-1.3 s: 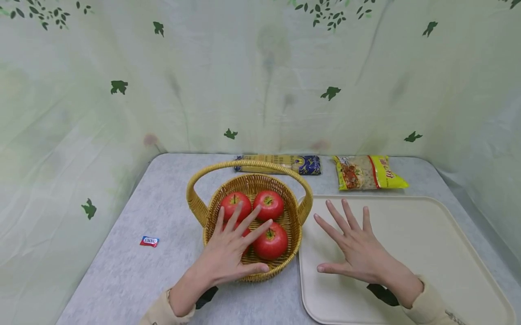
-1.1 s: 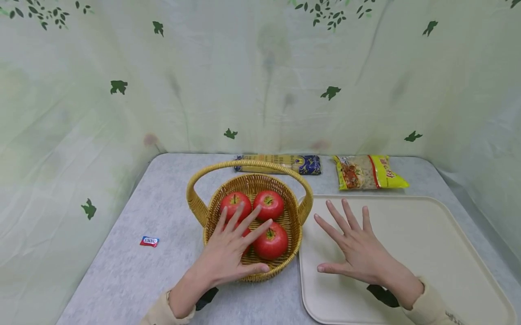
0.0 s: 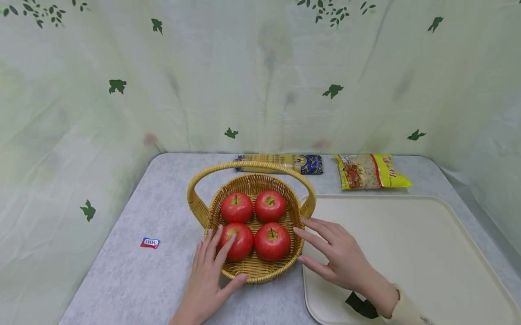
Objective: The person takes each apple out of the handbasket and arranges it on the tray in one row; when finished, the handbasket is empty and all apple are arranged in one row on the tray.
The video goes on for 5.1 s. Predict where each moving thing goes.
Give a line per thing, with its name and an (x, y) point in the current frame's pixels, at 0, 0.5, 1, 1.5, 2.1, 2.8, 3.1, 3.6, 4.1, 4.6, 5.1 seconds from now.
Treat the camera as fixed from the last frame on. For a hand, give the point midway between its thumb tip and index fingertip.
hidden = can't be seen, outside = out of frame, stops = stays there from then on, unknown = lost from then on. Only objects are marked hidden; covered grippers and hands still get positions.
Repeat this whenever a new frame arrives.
red apple: (273, 242) (273, 242) (273, 242) (273, 242) (273, 242) (270, 240) (270, 240) (267, 239) (271, 236) (278, 233) (296, 231)
left hand: (234, 254) (227, 251) (226, 251) (224, 251) (222, 249) (220, 248) unknown
right hand: (289, 245) (272, 243) (258, 245) (254, 243) (252, 241) (251, 241) (250, 241) (248, 239) (254, 233) (262, 228) (282, 226)

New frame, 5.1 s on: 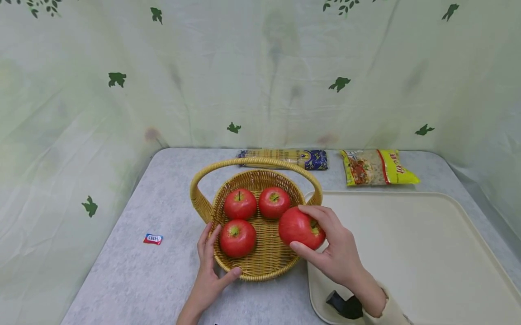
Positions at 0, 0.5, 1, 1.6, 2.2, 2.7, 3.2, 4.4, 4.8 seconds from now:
red apple: (301, 229) (324, 234) (345, 231) (347, 234) (344, 238) (344, 238) (340, 237) stops
right hand: (287, 225) (312, 227) (334, 222) (333, 226) (328, 232) stops

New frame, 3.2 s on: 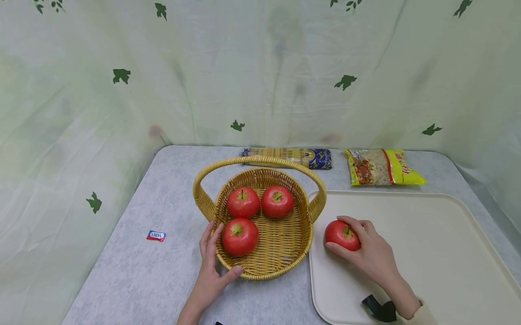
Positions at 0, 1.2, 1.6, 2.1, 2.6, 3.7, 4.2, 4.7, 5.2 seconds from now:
right hand: (326, 231) (326, 229) (328, 229) (330, 228) (307, 227) (239, 224) (233, 228) (230, 234) (229, 236)

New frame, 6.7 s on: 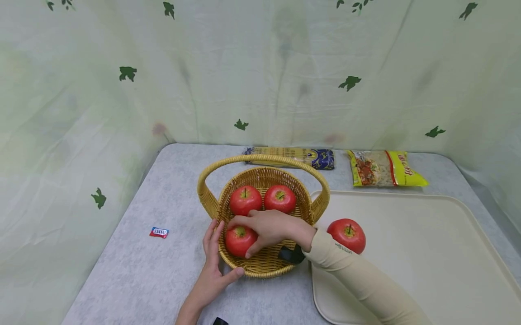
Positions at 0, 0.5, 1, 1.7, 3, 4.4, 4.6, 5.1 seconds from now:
red apple: (243, 239) (244, 240) (247, 239) (251, 238) (265, 229) (292, 233) (299, 235) (325, 236)
right hand: (230, 242) (232, 244) (233, 243) (237, 242) (249, 229) (279, 237) (287, 239) (315, 240)

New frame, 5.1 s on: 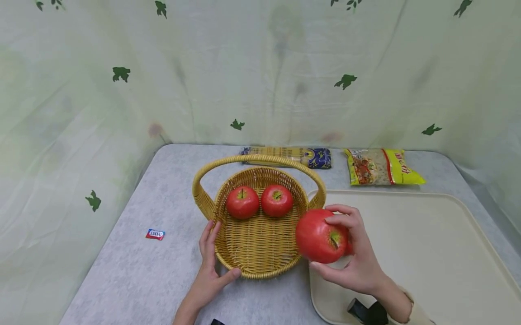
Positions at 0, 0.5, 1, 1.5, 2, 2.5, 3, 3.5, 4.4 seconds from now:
red apple: (322, 236) (352, 228) (377, 225) (387, 226) (386, 229) (385, 232) (382, 234) (381, 236) (377, 232)
right hand: (311, 240) (347, 230) (371, 223) (379, 221) (379, 222) (375, 224) (373, 226) (372, 228) (365, 222)

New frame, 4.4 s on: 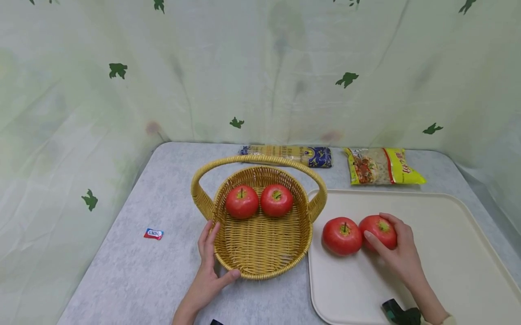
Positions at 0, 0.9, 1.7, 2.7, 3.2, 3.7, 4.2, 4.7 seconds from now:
right hand: (366, 223) (370, 222) (318, 234) (245, 202) (249, 196) (254, 201) (257, 201) (257, 206)

